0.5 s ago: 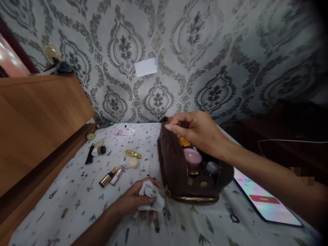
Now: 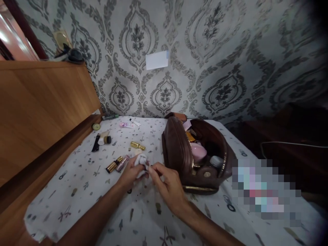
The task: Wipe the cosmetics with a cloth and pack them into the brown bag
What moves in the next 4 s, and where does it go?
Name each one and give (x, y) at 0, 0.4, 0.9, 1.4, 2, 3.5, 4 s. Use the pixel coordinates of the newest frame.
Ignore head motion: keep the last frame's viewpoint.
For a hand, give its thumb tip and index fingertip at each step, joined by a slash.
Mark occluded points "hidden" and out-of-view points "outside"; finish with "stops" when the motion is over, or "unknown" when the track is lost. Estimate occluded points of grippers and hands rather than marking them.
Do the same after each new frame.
white cloth: (141, 164) (121, 155) hidden hidden (168, 168) (174, 141) (168, 137)
left hand: (147, 166)/(146, 164) (120, 140)/(122, 150) (132, 143)/(134, 142) (136, 145)/(140, 143) (139, 145)/(141, 142) (135, 145)/(138, 141) (135, 145)/(138, 142)
right hand: (149, 167)/(152, 180) (144, 168)/(143, 174) (145, 172)/(145, 178) (145, 173)/(144, 178) (145, 174)/(144, 178) (181, 120)/(180, 118) (182, 125)/(181, 123)

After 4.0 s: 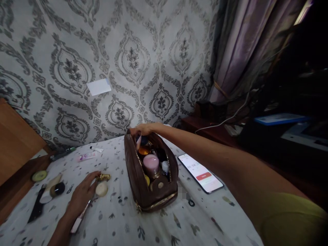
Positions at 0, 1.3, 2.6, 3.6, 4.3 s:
shiny gold cosmetic tube: (102, 177) (100, 175) (102, 230) (107, 225) (106, 232)
right hand: (137, 140)/(136, 138) (124, 147)/(116, 145) (105, 229)/(101, 228) (108, 235)/(108, 223) (105, 239)/(107, 237)

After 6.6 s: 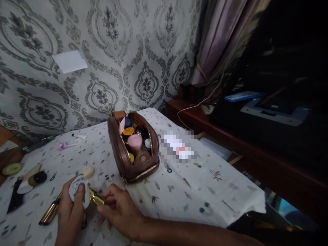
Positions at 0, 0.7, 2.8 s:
white cloth: (79, 189) (77, 194) (88, 185)
shiny gold cosmetic tube: (96, 198) (91, 196) (102, 188)
left hand: (83, 182)/(80, 177) (80, 182)/(83, 180) (86, 188)/(88, 177)
right hand: (92, 209)/(103, 203) (95, 201)/(100, 204) (95, 203)/(100, 198)

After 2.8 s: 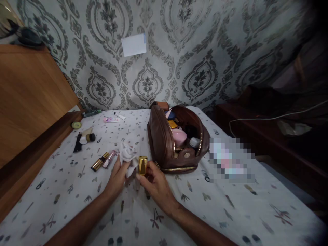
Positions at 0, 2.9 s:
shiny gold cosmetic tube: (143, 165) (180, 96)
right hand: (137, 174)/(140, 172) (185, 94)/(180, 92)

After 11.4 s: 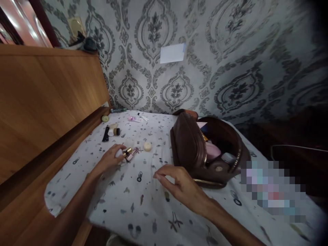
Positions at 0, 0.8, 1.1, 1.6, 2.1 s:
white cloth: hidden (144, 166) (153, 165) (150, 159) (158, 167)
dark cosmetic bottle with gold cap: (126, 153) (151, 159) (158, 158) (156, 174) (164, 160)
left hand: (124, 155)/(127, 150) (149, 165)/(151, 155) (158, 164)/(158, 149) (154, 152)/(150, 157) (159, 162)/(163, 160)
right hand: (156, 174)/(155, 182) (156, 164)/(148, 157) (163, 160)/(152, 158) (148, 184)/(154, 178) (156, 173)/(158, 164)

